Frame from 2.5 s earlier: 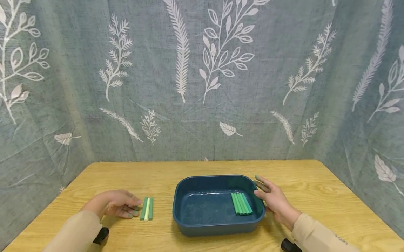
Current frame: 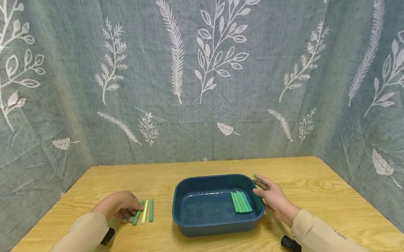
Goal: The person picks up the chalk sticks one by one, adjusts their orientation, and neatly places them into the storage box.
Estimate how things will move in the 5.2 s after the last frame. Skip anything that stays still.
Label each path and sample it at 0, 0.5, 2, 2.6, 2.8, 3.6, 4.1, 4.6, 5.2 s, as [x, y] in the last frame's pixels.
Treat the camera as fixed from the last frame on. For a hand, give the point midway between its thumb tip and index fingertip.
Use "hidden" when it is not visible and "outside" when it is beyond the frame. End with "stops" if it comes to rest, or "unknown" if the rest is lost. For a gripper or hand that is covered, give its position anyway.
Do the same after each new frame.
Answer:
dark green chalk stick: [138, 213] [137, 211] [171, 183] [199, 175] [207, 176] [227, 190] [227, 197] [230, 201] [231, 203]
left hand: [135, 206] [132, 201] [167, 176] [193, 171] [201, 171] [218, 184] [219, 190] [222, 194] [221, 194]

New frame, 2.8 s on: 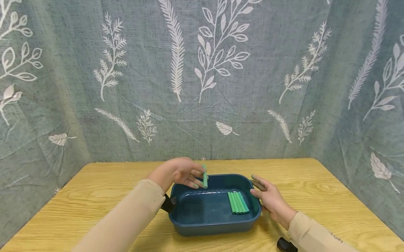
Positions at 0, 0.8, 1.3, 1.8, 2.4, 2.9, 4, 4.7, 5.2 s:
dark green chalk stick: [205, 176] [224, 190] [224, 197] [227, 201] stops
left hand: [198, 170] [215, 184] [216, 190] [219, 194] [218, 194] [209, 179] [170, 184] [145, 183] [131, 194]

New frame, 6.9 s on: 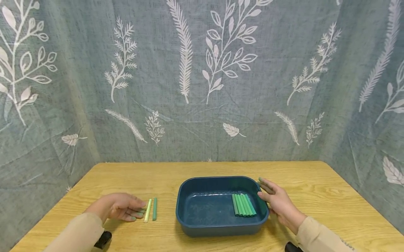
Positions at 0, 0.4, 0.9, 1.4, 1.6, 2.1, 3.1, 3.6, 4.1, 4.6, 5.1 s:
pale yellow-green chalk stick: [148, 210] [148, 210] [148, 211] [146, 210] [145, 210] [145, 208] [152, 198] [163, 192] [181, 186] [205, 179] [225, 198]
left hand: [138, 202] [139, 204] [141, 205] [142, 207] [143, 207] [141, 204] [146, 193] [155, 186] [173, 179] [198, 174] [216, 192]

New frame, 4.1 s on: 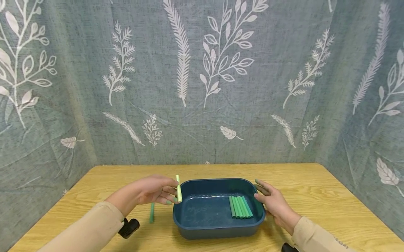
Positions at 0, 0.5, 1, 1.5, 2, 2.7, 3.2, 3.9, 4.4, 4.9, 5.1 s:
pale yellow-green chalk stick: [179, 188] [203, 181] [222, 200] [227, 205] stops
left hand: [171, 182] [195, 176] [214, 194] [219, 199] [219, 202] [218, 193] [203, 177] [164, 190] [142, 195] [139, 197] [140, 199]

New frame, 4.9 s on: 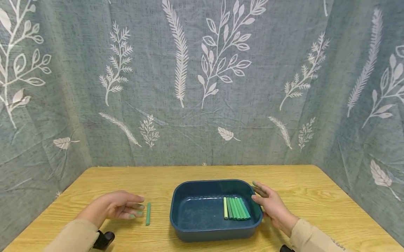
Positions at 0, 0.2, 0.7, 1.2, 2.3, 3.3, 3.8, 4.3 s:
left hand: [136, 199] [136, 200] [136, 202] [138, 206] [145, 207] [144, 210] [144, 210] [141, 209]

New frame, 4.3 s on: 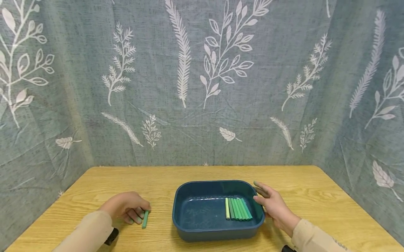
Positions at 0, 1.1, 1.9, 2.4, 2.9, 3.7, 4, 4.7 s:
green chalk stick: [146, 217] [148, 210] [163, 196] [179, 189] [202, 182] [219, 198] [219, 201] [224, 207]
left hand: [143, 209] [146, 203] [159, 189] [175, 182] [195, 176] [212, 191] [212, 194] [214, 198]

